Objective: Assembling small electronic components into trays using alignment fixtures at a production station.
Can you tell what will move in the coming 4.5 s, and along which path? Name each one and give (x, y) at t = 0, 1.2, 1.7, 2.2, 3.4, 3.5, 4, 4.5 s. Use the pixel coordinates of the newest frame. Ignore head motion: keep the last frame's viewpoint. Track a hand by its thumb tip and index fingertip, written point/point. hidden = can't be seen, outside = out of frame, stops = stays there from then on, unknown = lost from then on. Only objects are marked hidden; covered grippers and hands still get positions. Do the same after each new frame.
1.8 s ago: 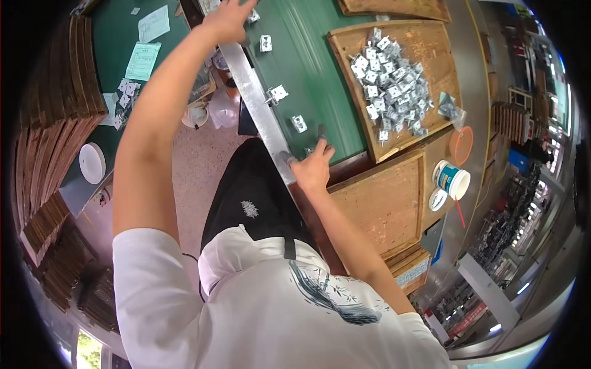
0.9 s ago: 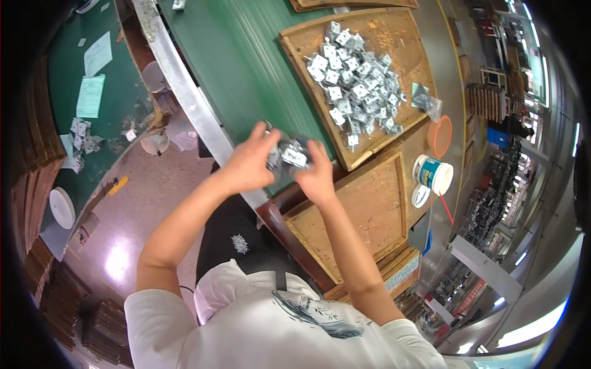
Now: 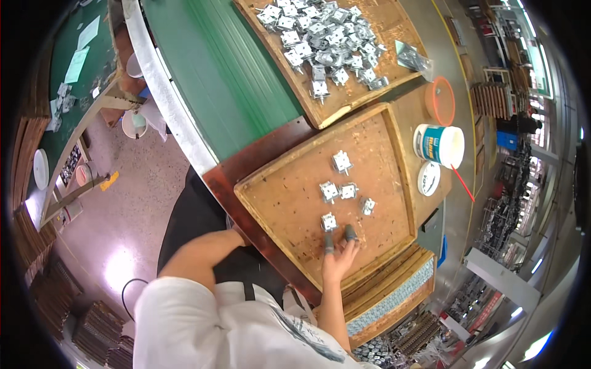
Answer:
large handful of metal components: (323, 32) (323, 32) (323, 32) (328, 37) (344, 33) (359, 27) (393, 204) (361, 204)
left hand: (247, 247)/(251, 238) (255, 247)/(251, 244) (259, 85)/(263, 41) (315, 26)/outside (337, 24)/(337, 11) (351, 20)/(350, 9) (380, 210)/(394, 187) (386, 118)/(402, 97)
right hand: (330, 242)/(349, 231) (326, 232)/(348, 224) (347, 191)/(378, 174) (357, 81)/(378, 58) (348, 46)/(364, 24) (361, 44)/(377, 21) (386, 216)/(402, 195) (391, 223)/(410, 214)

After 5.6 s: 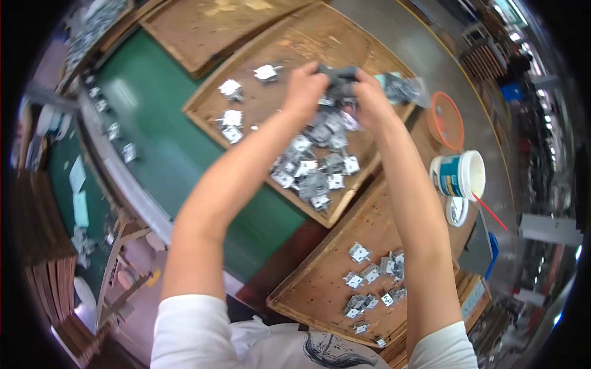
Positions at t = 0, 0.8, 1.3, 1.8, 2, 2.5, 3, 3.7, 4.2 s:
handful of metal components: (336, 90) (396, 264) (395, 251) (388, 241) (388, 241) (388, 241) (388, 241) (388, 241) hidden
left hand: (325, 76)/(329, 77) (357, 312)/(378, 301) (361, 274)/(376, 270) (331, 324)/(345, 317) (330, 326)/(344, 321) (166, 172)/(141, 149) (292, 294)/(291, 282) (281, 288)/(286, 270) (334, 280)/(351, 279)
right hand: (341, 85)/(335, 72) (426, 267)/(447, 251) (340, 339)/(346, 336) (368, 313)/(382, 302) (361, 311)/(372, 301) (360, 316)/(367, 308) (352, 321)/(365, 312) (379, 294)/(402, 288) (439, 332)/(451, 327)

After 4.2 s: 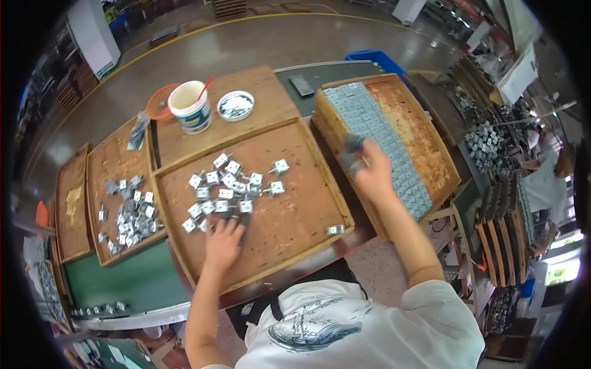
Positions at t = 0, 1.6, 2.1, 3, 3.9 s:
square metal component: hidden hidden (210, 234) (221, 272) (235, 272)
small gray cover plate: hidden (294, 205) (288, 231) (244, 250) (239, 270)
left hand: (236, 243)/(240, 229) (184, 225)/(180, 215) (204, 241)/(202, 227) (220, 277)/(213, 263) (245, 283)/(222, 260)
right hand: (345, 157)/(348, 140) (295, 204)/(288, 198) (287, 232)/(281, 225) (247, 259)/(241, 244) (257, 269)/(245, 263)

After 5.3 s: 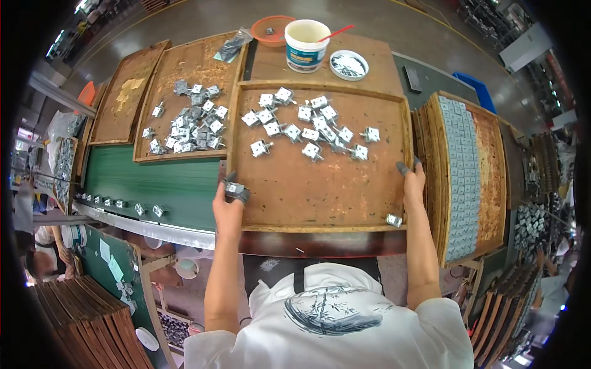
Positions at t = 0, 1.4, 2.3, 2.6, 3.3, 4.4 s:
square metal component: (235, 190) (388, 215) (399, 216) (404, 208) stops
square metal component: (394, 220) (394, 220) (393, 210) (370, 200) (300, 172) (318, 220)
small gray cover plate: hidden hidden (462, 113) (475, 118) (392, 187) (322, 220)
left hand: (244, 193)/(237, 175) (379, 212)/(386, 198) (391, 219)/(394, 204) (377, 211)/(381, 192) (305, 179)/(298, 162) (312, 240)/(310, 209)
right hand: (401, 164)/(409, 154) (425, 221)/(421, 212) (466, 112)/(466, 115) (474, 111)/(474, 109) (388, 186)/(388, 176) (328, 224)/(327, 215)

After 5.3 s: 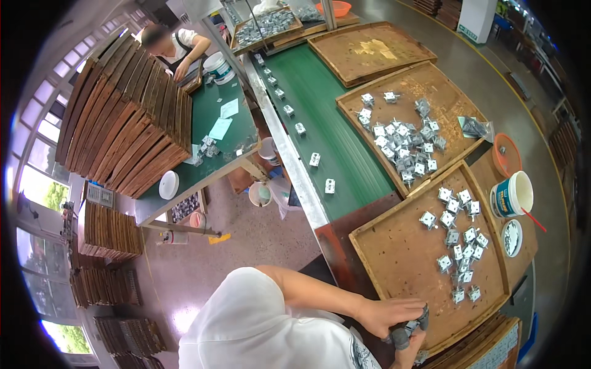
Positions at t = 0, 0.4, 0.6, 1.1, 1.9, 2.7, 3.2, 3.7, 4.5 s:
square metal component: (411, 326) (391, 342) (384, 345) (419, 337) (420, 350) stops
square metal component: (458, 295) (458, 295) (458, 295) (458, 295) (458, 295) (443, 300) (390, 305) (392, 316) (391, 336)
small gray cover plate: hidden hidden hidden hidden (503, 356) (452, 351) (401, 330) (396, 323) hidden
left hand: (384, 336)/(420, 316) (367, 349)/(403, 330) (372, 346)/(395, 333) (408, 330)/(425, 328) (412, 334)/(436, 324) (441, 308)/(449, 298) (386, 312)/(404, 301) (378, 322)/(404, 312) (381, 340)/(410, 336)
right hand: (396, 330)/(401, 323) (381, 342)/(384, 335) (383, 335)/(389, 326) outside (508, 352)/(509, 349) (453, 348)/(461, 341) (393, 333)/(408, 326) (392, 331)/(401, 328) (386, 347)/(393, 345)

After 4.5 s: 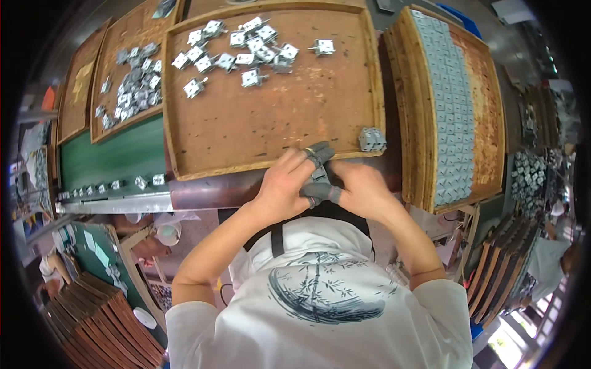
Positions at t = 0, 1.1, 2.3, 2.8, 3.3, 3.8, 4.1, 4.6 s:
square metal component: (319, 173) (356, 140) stops
square metal component: (158, 179) (158, 179) (254, 181) (275, 167) (308, 177) (345, 138) (342, 142) (342, 143)
small gray cover plate: hidden (477, 48) (283, 170) (289, 163) hidden hidden hidden hidden
small gray cover plate: hidden hidden hidden hidden hidden hidden (448, 54) (472, 54)
left hand: (315, 187)/(325, 152) (217, 157)/(213, 142) (260, 190)/(259, 161) (276, 185)/(278, 150) (308, 198)/(307, 153) (333, 151)/(338, 130) (325, 161)/(336, 131) (170, 169)/(161, 162)
right hand: (326, 185)/(333, 173) (475, 45)/(474, 44) (293, 176)/(290, 162) (301, 171)/(299, 161) (306, 195)/(313, 180) (466, 97)/(461, 93) (455, 55)/(454, 55) (472, 49)/(472, 47)

